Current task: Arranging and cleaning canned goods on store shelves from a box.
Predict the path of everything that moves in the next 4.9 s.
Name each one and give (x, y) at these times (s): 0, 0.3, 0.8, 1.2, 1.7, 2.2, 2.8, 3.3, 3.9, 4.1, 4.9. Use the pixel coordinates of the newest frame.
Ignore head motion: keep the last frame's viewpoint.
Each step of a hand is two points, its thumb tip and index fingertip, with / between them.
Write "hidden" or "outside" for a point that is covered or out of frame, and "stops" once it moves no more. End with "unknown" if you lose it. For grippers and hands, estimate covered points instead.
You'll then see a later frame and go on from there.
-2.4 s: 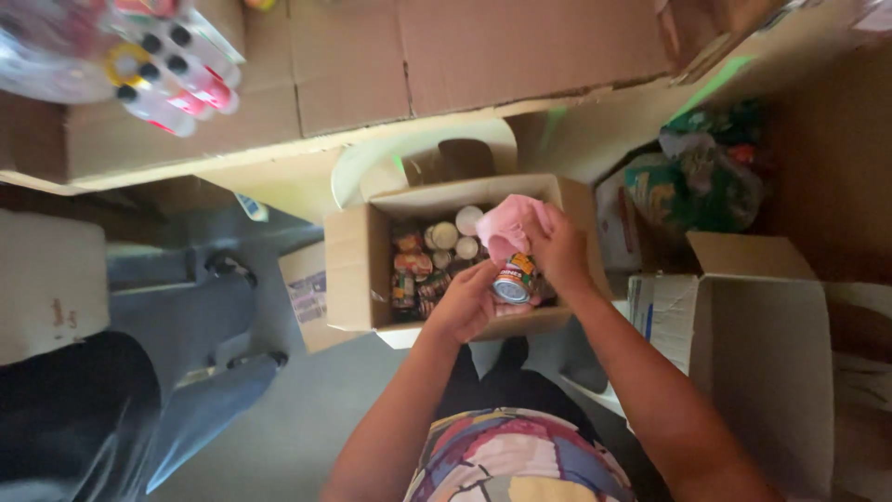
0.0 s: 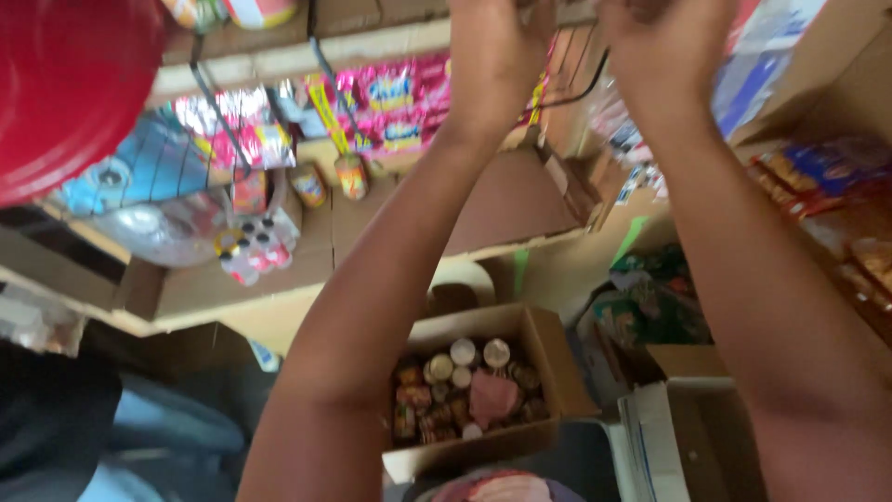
pink cloth: (492, 397) (492, 397) (492, 397) (480, 415) (473, 368) (468, 370) (475, 380) (464, 361) stops
slim red and orange Lucky 7 can: hidden hidden (454, 370) (455, 387) (446, 369) (436, 345) (397, 337) (382, 232) (353, 209) (348, 189) (324, 152)
left hand: outside (504, 207)/(496, 181) (444, 373)/(439, 360) (464, 399)/(450, 371) (456, 376)/(435, 360) (421, 341)/(424, 332) (393, 313)/(381, 301) (371, 242)/(347, 221) (352, 249)/(345, 216) (333, 217)/(318, 195) (324, 175)/(300, 181)
right hand: outside (527, 207)/(529, 193) (485, 397)/(474, 369) (488, 411)/(484, 404) (474, 364)/(474, 349) (459, 329)/(445, 328) (453, 334)/(450, 318) (396, 250)/(399, 226) (367, 245)/(375, 207) (359, 213)/(368, 188) (339, 172)/(345, 149)

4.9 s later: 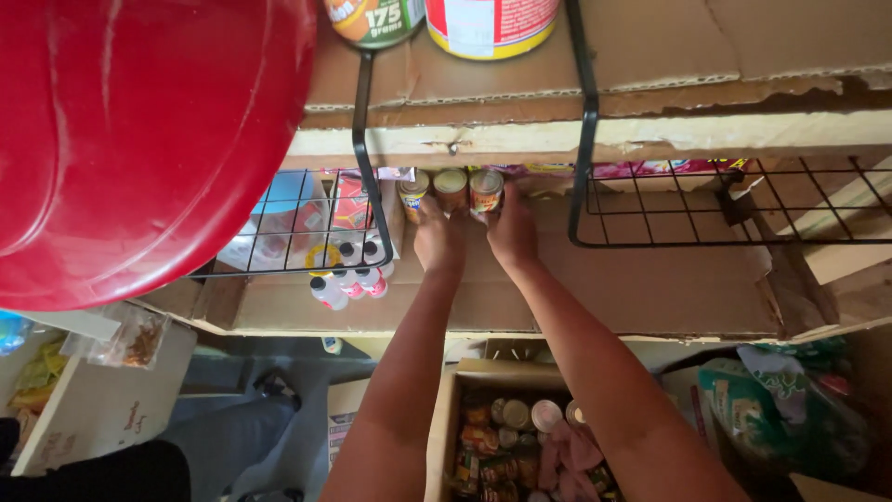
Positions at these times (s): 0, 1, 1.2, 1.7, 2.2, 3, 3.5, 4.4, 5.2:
pink cloth: (571, 463) (571, 463) (571, 463) (529, 477) (534, 487) (569, 466) outside stops
slim red and orange Lucky 7 can: (485, 192) hidden hidden hidden hidden (714, 416) stops
red Young's Town sardine can: hidden hidden hidden (493, 484) (496, 467) (574, 447) (641, 458) (884, 467) hidden
left hand: (464, 206)/(434, 204) (497, 435)/(498, 424) (491, 488)/(481, 474) (492, 493)/(484, 488) (494, 487)/(482, 441) (543, 430)/(545, 419) (617, 483)/(598, 426) (784, 476)/(760, 403) outside
right hand: (486, 209)/(502, 184) (505, 432)/(503, 410) (529, 491)/(515, 454) (534, 477)/(533, 471) (550, 487)/(549, 470) (588, 457)/(607, 414) (649, 470)/(672, 414) (847, 463)/(856, 396) outside

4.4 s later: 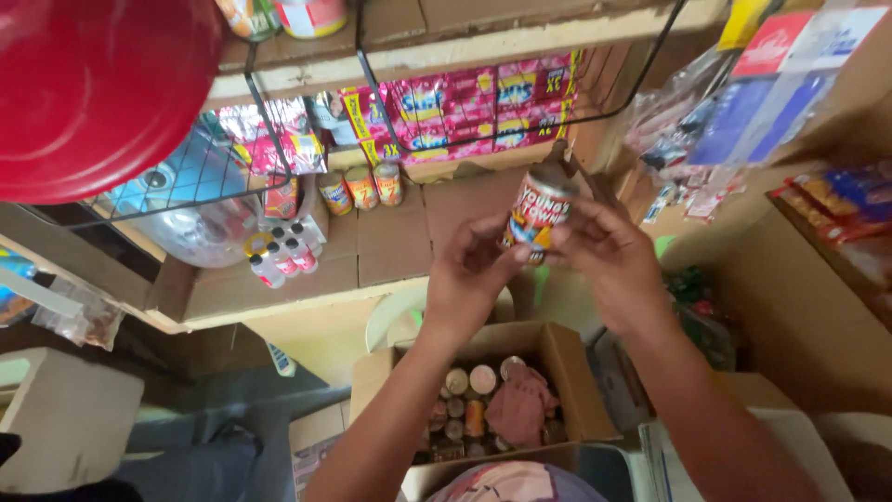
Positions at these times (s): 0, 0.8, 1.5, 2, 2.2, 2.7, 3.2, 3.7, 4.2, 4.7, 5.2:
pink cloth: (520, 407) (520, 407) (520, 407) (520, 407) (520, 407) (520, 407) (505, 417) (486, 400) (465, 381) (505, 336) (511, 322)
red Young's Town sardine can: (538, 213) outside outside outside hidden hidden hidden hidden hidden hidden hidden
white and pale blue Doreen milk can: (482, 379) (482, 379) (482, 379) (482, 379) (482, 379) (482, 379) (473, 398) (472, 376) (455, 370) (469, 364) (470, 354)
left hand: (521, 252)/(508, 221) outside outside (607, 33)/outside (559, 179)/(541, 151) (458, 403)/(450, 387) (466, 398)/(462, 374) (485, 393)/(475, 363) (441, 366)/(442, 358) (449, 337)/(441, 335) (421, 343)/(467, 332)
right hand: (559, 241)/(562, 208) outside outside (660, 51)/outside (609, 159)/(625, 114) (510, 401)/(504, 383) (499, 415)/(496, 402) (480, 386)/(475, 355) (461, 375)/(465, 337) (497, 343)/(485, 341) (507, 336)/(495, 334)

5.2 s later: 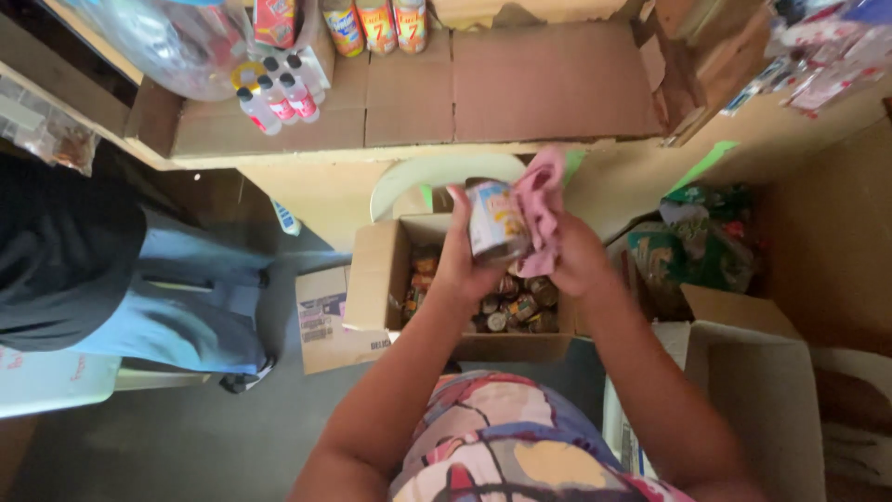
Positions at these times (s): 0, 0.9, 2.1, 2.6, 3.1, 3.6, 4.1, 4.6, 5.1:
pink cloth: (541, 206) (514, 295) (514, 295) (514, 295) (514, 295) (497, 315) (475, 314) (509, 279) (527, 281)
white and pale blue Doreen milk can: (496, 222) (509, 220) (659, 4) outside hidden hidden hidden hidden (561, 2)
short red and yellow can: (467, 247) (467, 247) (467, 247) (467, 247) (467, 247) (467, 247) (452, 268) (461, 232) (480, 245)
left hand: (446, 195)/(499, 194) (476, 198)/(507, 197) (576, 91)/(598, 50) (638, 40)/(646, 4) (611, 59)/(629, 20) (446, 277)/(445, 263) (447, 281)/(450, 269) (473, 253)/(459, 212) (470, 240)/(472, 198)
right hand: (544, 207)/(529, 205) (549, 227)/(556, 205) (638, 76)/(676, 39) (649, 43)/(661, 18) (644, 69)/(661, 33) (491, 295)/(486, 286) (484, 272)/(486, 260) (480, 259)/(483, 251) (501, 223)/(483, 223)

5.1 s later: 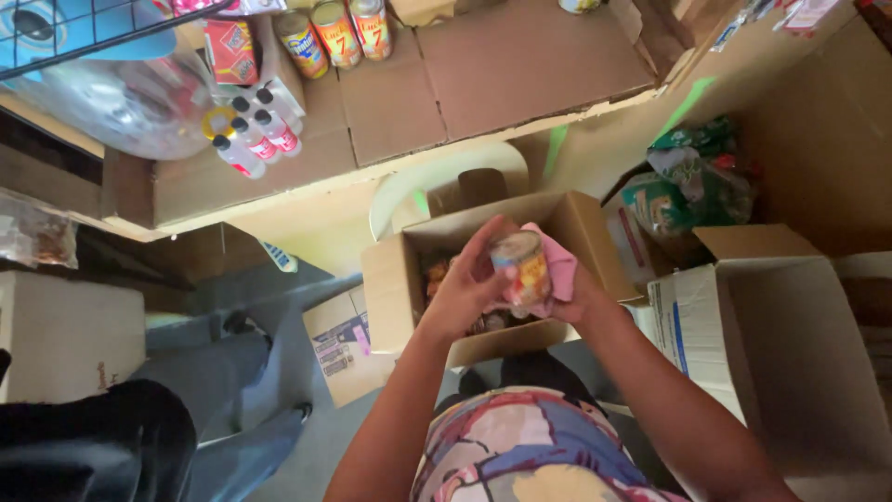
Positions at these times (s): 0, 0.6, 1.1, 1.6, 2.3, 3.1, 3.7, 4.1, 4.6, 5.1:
pink cloth: (556, 268) (540, 251) (527, 287) (527, 287) (527, 287) (527, 287) (518, 307) (529, 280) (533, 263) (541, 234)
short red and yellow can: (520, 269) (504, 255) (482, 238) (456, 81) outside hidden hidden hidden hidden (425, 25)
tall blue-labelled can: (526, 212) (526, 212) (526, 212) (526, 212) (526, 212) (526, 212) (526, 212) (508, 222) (504, 194) (541, 186)
left hand: (510, 269)/(495, 219) (463, 233)/(482, 209) (451, 226)/(449, 192) (430, 110)/(427, 101) (390, 46)/outside (471, 137)/(462, 112) (513, 274)/(501, 265) (519, 268)/(514, 254) (520, 258)/(515, 237) (540, 239)/(528, 204)
right hand: (533, 234)/(513, 240) (534, 228)/(523, 216) (513, 245)/(509, 223) (467, 135)/(476, 83) (401, 14)/outside (470, 129)/(465, 108) (524, 294)/(522, 289) (536, 261)/(532, 267) (533, 245)/(530, 232) (532, 226)/(526, 190)

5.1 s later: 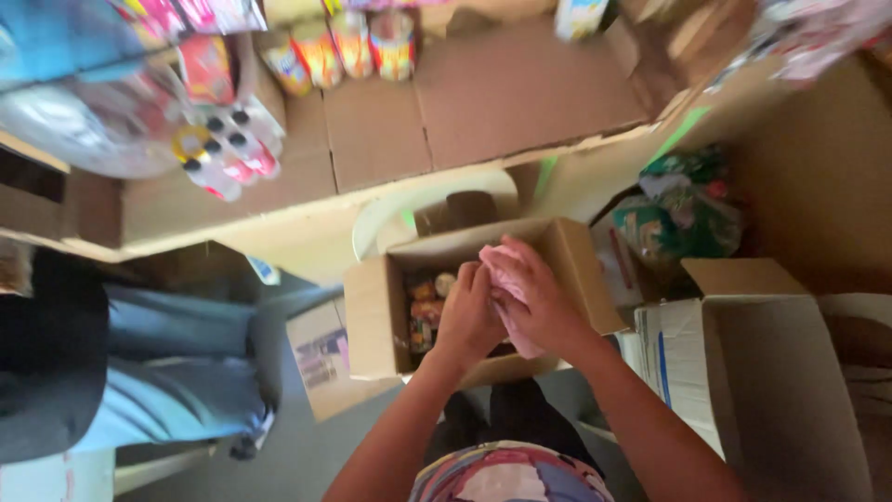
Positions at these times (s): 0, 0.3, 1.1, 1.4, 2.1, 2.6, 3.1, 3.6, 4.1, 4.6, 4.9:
pink cloth: (513, 296) (534, 262) (495, 290) (487, 313) (483, 260) (484, 242) (459, 225) (465, 277) (485, 311) stops
tall blue-labelled can: (491, 286) (440, 347) (387, 362) (443, 378) (458, 365) (470, 385) (480, 391) (463, 355) (460, 355) (565, 97) (587, 16)
left hand: (513, 300)/(499, 260) (425, 284)/(412, 248) (322, 270)/(400, 249) (404, 273)/(424, 239) (395, 280)/(452, 260) (432, 278)/(471, 274) (429, 283)/(470, 282) (421, 268)/(447, 268) (422, 271)/(420, 253) (574, 127)/(529, 69) (576, 85)/(544, 27)
right hand: (502, 287)/(496, 248) (535, 243)/(521, 205) (505, 321)/(516, 280) (499, 264)/(461, 246) (481, 253)/(467, 224) (481, 250)/(470, 234) (461, 250)/(459, 235) (430, 344)/(437, 330) (489, 310)/(496, 301) (539, 164)/(562, 89) (566, 77)/(595, 13)

